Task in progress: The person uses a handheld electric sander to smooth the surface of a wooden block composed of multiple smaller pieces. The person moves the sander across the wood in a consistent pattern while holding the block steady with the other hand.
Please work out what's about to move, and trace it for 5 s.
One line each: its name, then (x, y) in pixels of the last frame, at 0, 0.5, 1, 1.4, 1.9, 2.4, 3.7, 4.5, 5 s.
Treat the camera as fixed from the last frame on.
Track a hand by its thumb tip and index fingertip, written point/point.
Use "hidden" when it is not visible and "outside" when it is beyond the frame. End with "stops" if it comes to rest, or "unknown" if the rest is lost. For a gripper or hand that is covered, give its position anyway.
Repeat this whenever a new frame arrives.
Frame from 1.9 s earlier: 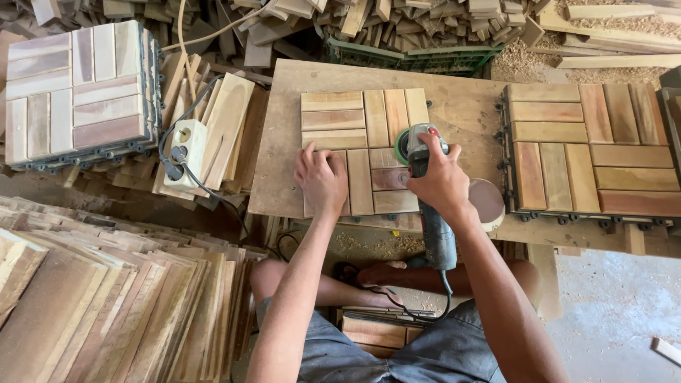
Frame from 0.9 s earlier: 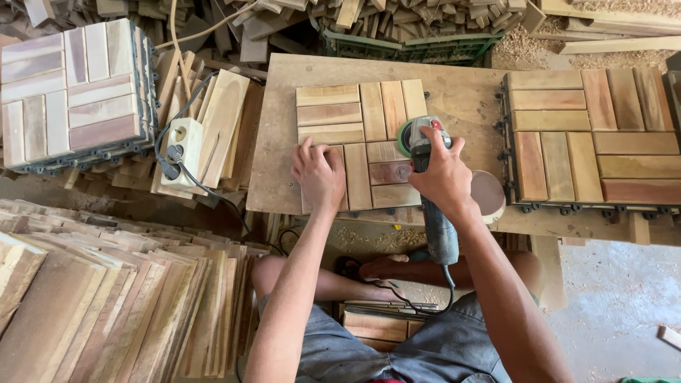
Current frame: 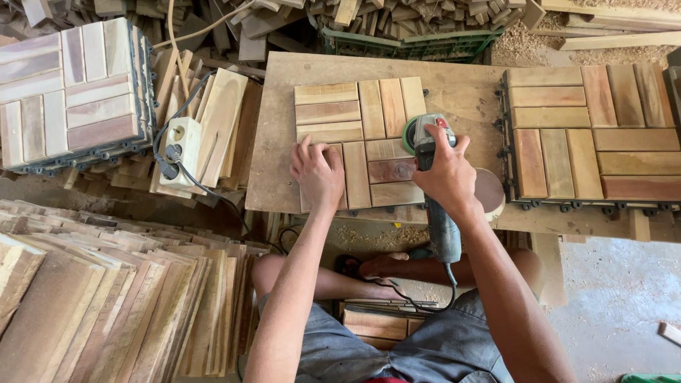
blue-gray electric sander with green disc: (437, 188) (444, 190) (449, 191) (426, 190) (417, 190) (450, 189) (446, 192) (443, 191) (450, 193)
right hand: (420, 175)/(427, 128) (428, 175)/(436, 130) (432, 175)/(441, 129) (408, 178)/(415, 133) (393, 174)/(402, 132) (432, 176)/(444, 128) (428, 177)/(436, 131) (427, 178)/(435, 132) (435, 180)/(444, 131)

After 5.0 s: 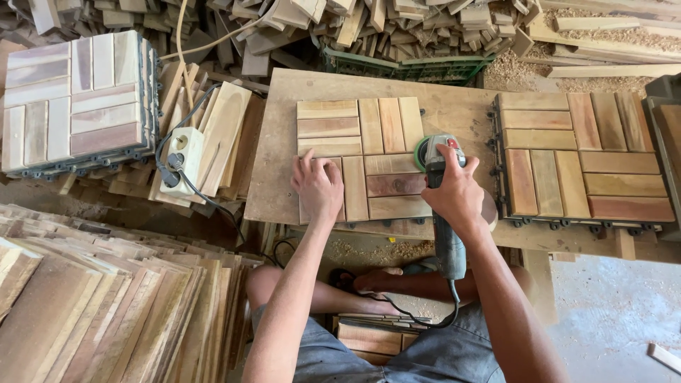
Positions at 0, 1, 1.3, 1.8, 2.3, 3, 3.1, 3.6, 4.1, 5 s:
blue-gray electric sander with green disc: (445, 206) (425, 211) (450, 210) (430, 214) (408, 213) (405, 211) (403, 211) (414, 208) (433, 207) (412, 220)
left hand: (332, 167)/(330, 166) (346, 180)/(328, 159) stops
right hand: (431, 194)/(440, 148) (407, 198)/(413, 154) (433, 197)/(443, 151) (412, 202)/(417, 156) (389, 203)/(388, 157) (383, 197)/(384, 153) (382, 200)/(383, 153) (392, 195)/(396, 150) (415, 193)/(421, 148) (392, 208)/(393, 163)

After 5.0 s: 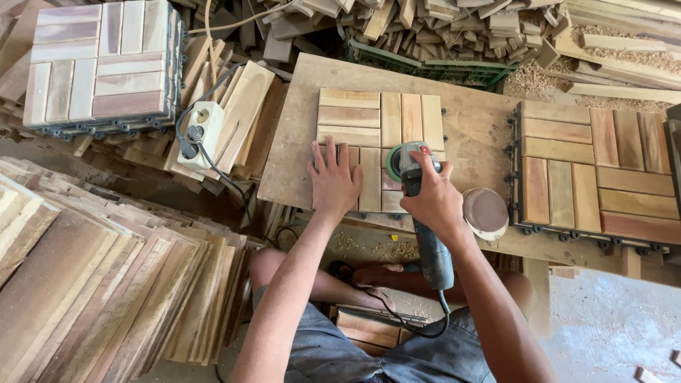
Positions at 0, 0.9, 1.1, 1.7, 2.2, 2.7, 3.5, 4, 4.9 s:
blue-gray electric sander with green disc: (425, 215) (434, 224) (429, 225) (438, 222) (447, 226) (440, 226) (458, 227) (456, 227) (465, 228)
right hand: (406, 200)/(412, 156) (416, 209)/(423, 163) (411, 207)/(417, 165) (422, 209)/(429, 163) (431, 212)/(440, 165) (423, 211)/(431, 165) (442, 213)/(454, 166) (440, 215)/(451, 166) (450, 213)/(463, 169)

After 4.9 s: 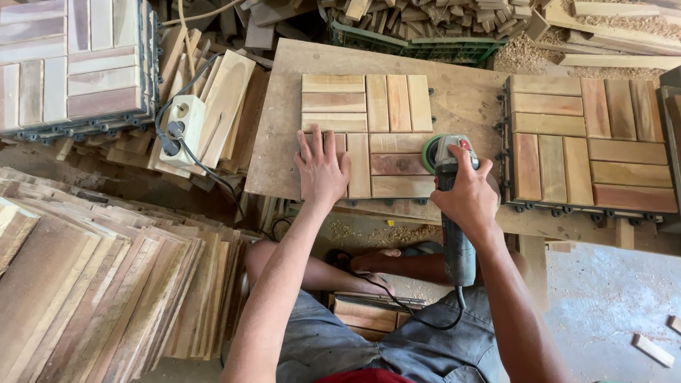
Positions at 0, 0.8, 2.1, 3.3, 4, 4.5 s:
blue-gray electric sander with green disc: (455, 210) (430, 209) (422, 213) (434, 214) (438, 214) (442, 214)
right hand: (440, 195)/(451, 149) (410, 194)/(418, 148) (403, 203)/(407, 154) (417, 202)/(423, 153) (422, 201)/(428, 153) (427, 201)/(436, 153)

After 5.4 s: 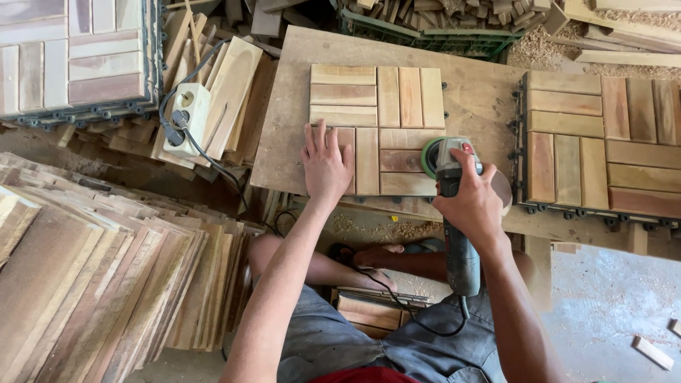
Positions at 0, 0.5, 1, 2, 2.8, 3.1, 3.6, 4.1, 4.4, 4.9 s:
blue-gray electric sander with green disc: (458, 216) (440, 214) (455, 217) (455, 220) (456, 220) (465, 225) (451, 217) (444, 215) (472, 213) (421, 204)
right hand: (441, 201)/(453, 153) (422, 202)/(429, 153) (439, 204)/(449, 155) (439, 208)/(450, 158) (440, 209)/(453, 158) (450, 211)/(465, 163) (431, 202)/(444, 156) (422, 197)/(429, 150) (451, 192)/(469, 145) (397, 186)/(400, 138)

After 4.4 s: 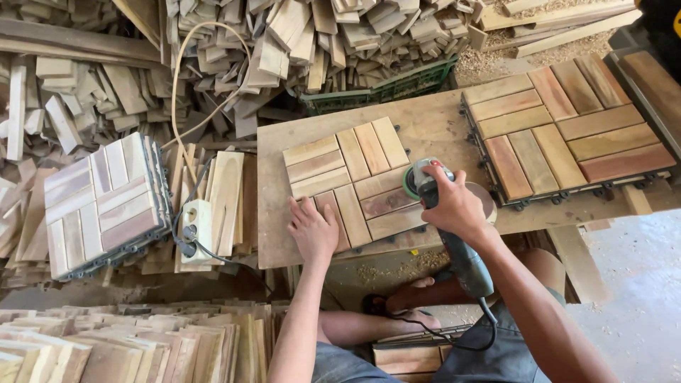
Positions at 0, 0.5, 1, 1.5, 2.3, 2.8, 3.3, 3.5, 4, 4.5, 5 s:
blue-gray electric sander with green disc: (452, 229) (403, 236) (425, 212) (393, 224) (392, 225) (407, 222) (393, 227) (395, 225) (389, 219) stops
left hand: (327, 208)/(306, 199) (325, 208)/(304, 199) (325, 209)/(304, 199) (326, 209)/(304, 199) (343, 219)/(330, 207) (438, 251)/(426, 243) (429, 252)/(418, 245) (434, 253)/(426, 250) (426, 252)/(421, 248) (419, 255)/(421, 250) (418, 255)/(419, 253)
right hand: (426, 216)/(426, 171) (376, 228)/(364, 187) (402, 200)/(401, 159) (365, 212)/(361, 175) (365, 213)/(359, 176) (385, 211)/(381, 169) (351, 188)/(351, 171) (354, 187)/(356, 170) (354, 182)/(359, 166) (351, 184)/(354, 168) (350, 183)/(350, 163)

